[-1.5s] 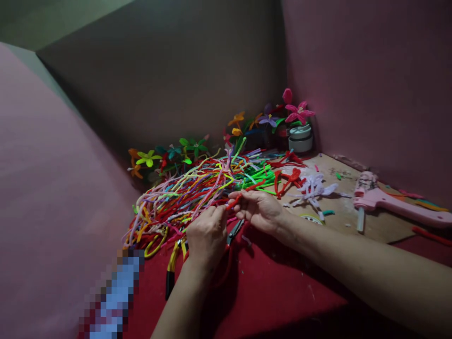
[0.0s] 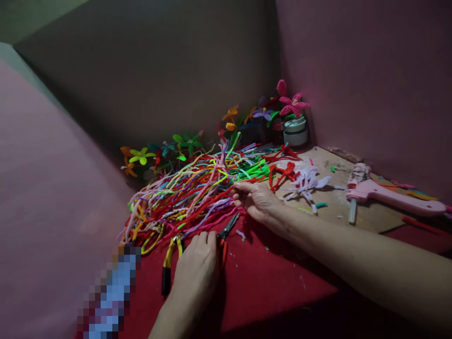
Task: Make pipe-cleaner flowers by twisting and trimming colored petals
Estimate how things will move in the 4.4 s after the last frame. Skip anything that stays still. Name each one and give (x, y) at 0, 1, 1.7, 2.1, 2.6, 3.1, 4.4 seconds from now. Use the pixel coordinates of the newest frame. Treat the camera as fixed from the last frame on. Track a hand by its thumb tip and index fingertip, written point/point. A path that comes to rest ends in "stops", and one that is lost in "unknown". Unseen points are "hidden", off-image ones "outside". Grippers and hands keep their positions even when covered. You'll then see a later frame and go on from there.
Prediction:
scissors with red and yellow handles: (222, 243) (205, 237) (205, 233) (206, 237) (203, 243) (201, 251) (202, 252)
red pipe cleaner: (237, 186) (233, 182) (229, 195) (228, 202) (229, 225) (242, 262) (257, 266)
left hand: (214, 249)/(217, 245) (199, 247)/(205, 222) (191, 244)/(197, 221) (187, 250)/(196, 227) (184, 255)/(199, 232) (180, 263)/(199, 239) (186, 264)/(203, 237)
right hand: (236, 185)/(237, 186) (231, 185)/(230, 189) (228, 190)/(233, 199) (229, 195)/(231, 203) (228, 205)/(230, 211) (227, 215)/(233, 221) (226, 217)/(234, 224)

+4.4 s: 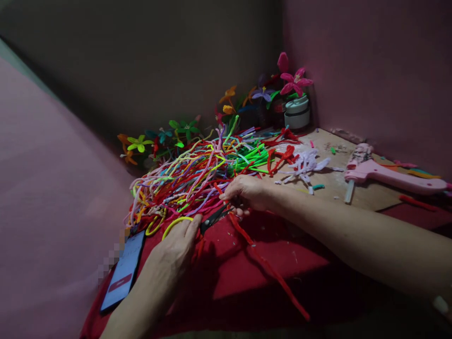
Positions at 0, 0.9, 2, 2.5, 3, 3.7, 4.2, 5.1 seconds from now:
scissors with red and yellow handles: (199, 231) (202, 237) (188, 243) (198, 212) (193, 206) (188, 205) (198, 220) (198, 220)
red pipe cleaner: (251, 243) (264, 252) (231, 241) (213, 212) (211, 213) (210, 206) (219, 184) (220, 185)
left hand: (186, 242)/(201, 218) (183, 252)/(203, 228) (203, 240)/(201, 226) (219, 209)/(208, 191) (216, 210)/(208, 192) (204, 207)/(196, 190) (198, 235)/(196, 211) (190, 230)/(188, 209)
right hand: (222, 199)/(230, 205) (224, 207)/(231, 210) (217, 193)/(224, 198) (216, 205)/(218, 205) (216, 207)/(220, 210) (214, 201)/(219, 202) (216, 190)/(218, 191) (216, 194)/(216, 196)

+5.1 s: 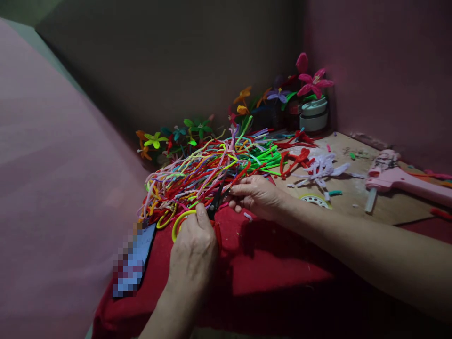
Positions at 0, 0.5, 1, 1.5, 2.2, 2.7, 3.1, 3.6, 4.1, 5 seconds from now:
scissors with red and yellow handles: (210, 217) (213, 216) (214, 214) (215, 213) (231, 234) (226, 241) stops
red pipe cleaner: (233, 184) (234, 183) (235, 181) (236, 182) (242, 168) (230, 176) (231, 179) (231, 186) stops
left hand: (202, 226)/(200, 205) (206, 226)/(205, 209) (205, 225)/(208, 206) (205, 226)/(209, 209) (231, 224)/(232, 212) (213, 180)/(214, 184) (219, 186)/(222, 193) (227, 192)/(232, 194) (228, 193)/(231, 194) (229, 199)/(229, 201)
right hand: (229, 192)/(229, 194) (230, 191)/(230, 192) (230, 190)/(229, 191) (230, 189)/(230, 191) (245, 169)/(244, 168) (235, 172)/(234, 175) (234, 175)/(236, 178) (233, 181)/(235, 188) (230, 193)/(229, 195) (234, 186)/(233, 192)

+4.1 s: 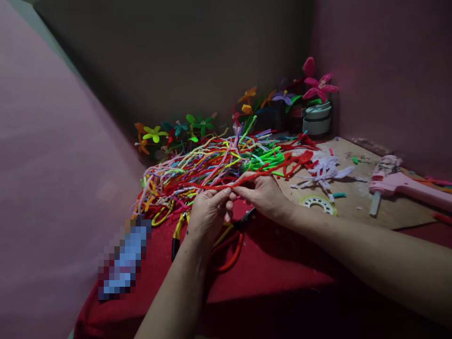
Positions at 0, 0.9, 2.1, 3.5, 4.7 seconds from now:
scissors with red and yellow handles: (229, 240) (229, 240) (229, 240) (218, 218) (225, 215)
red pipe cleaner: (233, 185) (235, 184) (234, 186) (242, 175) (245, 174)
left hand: (233, 189)/(235, 192) (233, 195)/(233, 199) (227, 192)/(227, 196) (209, 231)/(210, 213) (215, 225)/(216, 214)
right hand: (234, 189)/(233, 192) (239, 183)/(237, 189) (238, 187)/(235, 196) (241, 174)/(238, 182) (239, 178)/(238, 185)

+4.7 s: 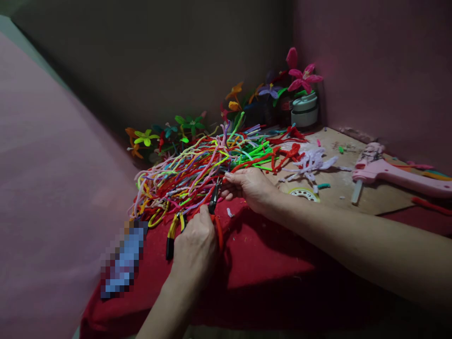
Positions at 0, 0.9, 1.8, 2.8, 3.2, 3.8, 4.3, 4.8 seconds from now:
scissors with red and yellow handles: (212, 213) (209, 210) (210, 210) (214, 229) stops
red pipe cleaner: (230, 172) (230, 171) (230, 171) (231, 167) (220, 178) (214, 177) (209, 174) (205, 176)
left hand: (204, 223)/(206, 213) (201, 219)/(200, 210) (201, 222)/(201, 208) (207, 236)/(214, 218) (212, 189)/(216, 188) (193, 181)/(196, 181) (167, 193)/(163, 191) (159, 197)/(154, 196)
right hand: (224, 176)/(222, 183) (223, 177)/(224, 186) (220, 177)/(220, 186) (229, 165)/(230, 169) (222, 172)/(221, 176) (226, 169)/(226, 172) (242, 150)/(241, 149) (240, 156)/(243, 155)

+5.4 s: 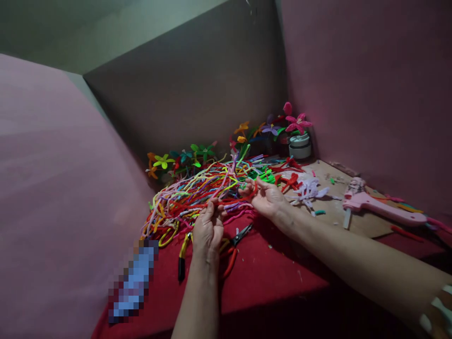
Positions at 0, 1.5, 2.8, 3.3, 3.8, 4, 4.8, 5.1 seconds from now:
red pipe cleaner: (233, 201) (231, 191) (228, 191) (223, 195) (217, 197) (215, 199) (223, 201) (226, 201)
left hand: (214, 200)/(216, 200) (237, 198)/(236, 199) (238, 201)/(241, 200) (230, 198)/(234, 198) (222, 195)/(221, 195) (215, 194)/(212, 193) (223, 196)/(224, 197) (230, 199)/(229, 208)
right hand: (252, 181)/(252, 178) (237, 198)/(233, 200) (236, 208)/(241, 209) (236, 209)/(236, 210) (233, 214)/(239, 218) (234, 217)/(236, 219) (233, 217)/(240, 221) (235, 217)/(241, 221)

